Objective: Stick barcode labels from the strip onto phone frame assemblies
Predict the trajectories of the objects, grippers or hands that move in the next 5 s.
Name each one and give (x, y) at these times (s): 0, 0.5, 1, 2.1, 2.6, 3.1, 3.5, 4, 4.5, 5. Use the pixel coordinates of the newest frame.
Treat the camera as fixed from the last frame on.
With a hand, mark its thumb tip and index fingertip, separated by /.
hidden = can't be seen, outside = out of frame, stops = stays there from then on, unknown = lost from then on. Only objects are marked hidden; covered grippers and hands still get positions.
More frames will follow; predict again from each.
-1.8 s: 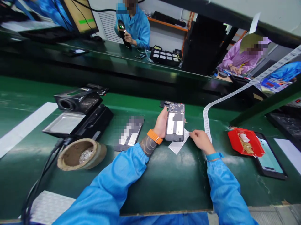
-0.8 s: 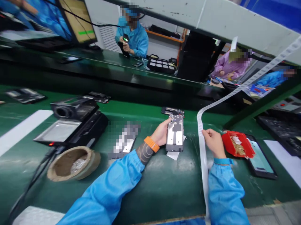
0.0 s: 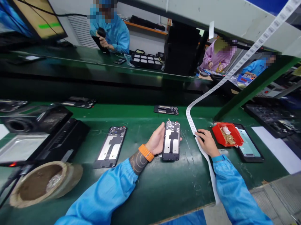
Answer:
black phone frame assembly: (171, 141) (172, 141) (171, 138) (164, 130) (165, 103) (149, 89) (137, 78) stops
black phone frame assembly: (166, 109) (166, 109) (166, 109) (166, 109) (166, 109) (166, 109) (194, 109) (183, 123) (184, 127) (181, 127)
long white barcode label strip: (207, 94) (208, 93) (203, 96) (206, 97) (206, 97) (218, 89) (216, 87) (213, 93) stops
left hand: (165, 122)/(178, 125) (165, 122)/(178, 124) (162, 121)/(175, 126) (147, 116)/(159, 121) (161, 100)/(160, 103) unknown
right hand: (198, 137)/(194, 133) (198, 139)/(195, 136) (200, 139)/(199, 140) (171, 141)/(181, 125) (197, 128)/(203, 122) (197, 130)/(200, 122) (203, 127)/(199, 126) (180, 139)/(181, 145) (175, 141)/(176, 147) (180, 137)/(184, 139)

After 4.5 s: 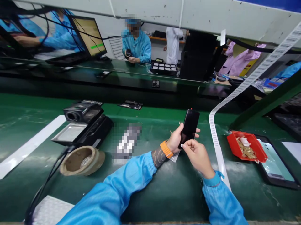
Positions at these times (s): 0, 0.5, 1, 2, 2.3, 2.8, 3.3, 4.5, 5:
black phone frame assembly: (189, 128) (184, 128) (178, 138) (166, 141) (170, 143) (175, 143) (184, 148) (153, 134) (147, 132)
small white sticker sheet: (175, 156) (175, 156) (175, 156) (175, 156) (175, 156) (175, 156) (175, 156) (177, 150) (177, 148)
left hand: (182, 121)/(199, 130) (190, 125)/(190, 126) (190, 130)/(193, 131) (191, 131)/(193, 135) (185, 124)/(193, 138) (184, 124)/(197, 138) (190, 126)/(197, 142) (174, 116)/(181, 131) (175, 116)/(183, 131)
right hand: (183, 143)/(184, 149) (189, 140)/(193, 143) (194, 137)/(196, 136) (194, 142)/(192, 141) (193, 144)/(193, 148) (188, 141)/(186, 140) (188, 142)/(186, 146) (186, 136)/(189, 142) (184, 138)/(186, 143)

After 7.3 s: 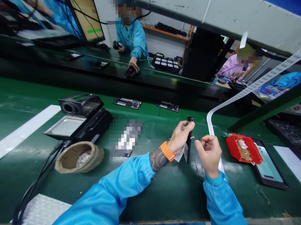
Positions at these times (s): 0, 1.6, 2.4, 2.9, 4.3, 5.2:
black phone frame assembly: (168, 106) (168, 106) (168, 106) (168, 106) (187, 109) (188, 148)
small white sticker sheet: (181, 153) (179, 148) (182, 149) (179, 150) (175, 152) (175, 152)
left hand: (194, 123)/(191, 125) (183, 93)/(182, 93) (190, 136)/(187, 142) (191, 135)/(191, 130) (189, 114)/(190, 105) (183, 129)/(200, 140)
right hand: (194, 140)/(199, 140) (190, 140)/(188, 138) (192, 138)/(191, 139) (195, 139)/(194, 141) (203, 133)/(200, 131) (196, 137)/(193, 137)

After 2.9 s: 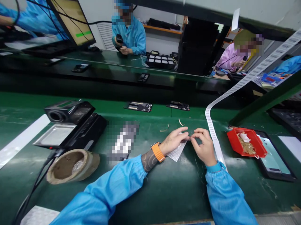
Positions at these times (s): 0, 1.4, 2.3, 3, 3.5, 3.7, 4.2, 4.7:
black phone frame assembly: (179, 106) (187, 105) (186, 148) (180, 145) (180, 144) (180, 146) (179, 146) (175, 137)
left hand: (188, 133)/(189, 127) (187, 111)/(187, 102) (179, 127)/(198, 138) (174, 124)/(193, 133) (172, 125)/(192, 134) (172, 126)/(194, 135) (171, 125)/(194, 136) (165, 122)/(182, 125)
right hand: (193, 137)/(192, 139) (201, 130)/(199, 128) (194, 135)/(191, 135) (189, 139)/(191, 136) (197, 134)/(201, 134) (195, 135)/(198, 135) (194, 134)/(196, 134) (178, 147)/(179, 148)

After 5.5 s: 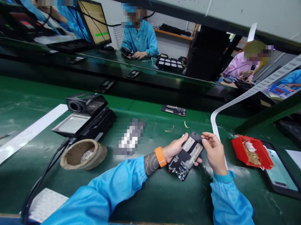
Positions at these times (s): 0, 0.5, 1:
black phone frame assembly: (187, 156) (189, 152) (179, 137)
left hand: (187, 133)/(202, 152) (181, 128)/(200, 144) (158, 111)/(177, 110)
right hand: (202, 139)/(202, 135) (202, 141)/(201, 140) (183, 148)/(182, 143)

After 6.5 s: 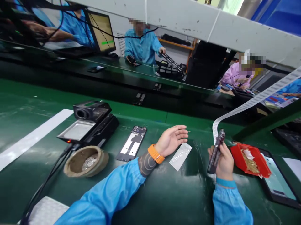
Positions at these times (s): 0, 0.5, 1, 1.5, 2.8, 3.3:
black phone frame assembly: (216, 152) (195, 155) (189, 155) (188, 155) (189, 159) (189, 161)
left hand: (179, 126)/(185, 127) (193, 140)/(195, 139) (188, 138)/(201, 150) (190, 140)/(200, 145) (195, 146)/(197, 145) (200, 154)/(199, 151)
right hand: (219, 145)/(218, 140) (199, 147)/(200, 144) (196, 149)/(197, 142) (193, 151)/(200, 140) (198, 150)/(207, 142) (203, 147)/(205, 144)

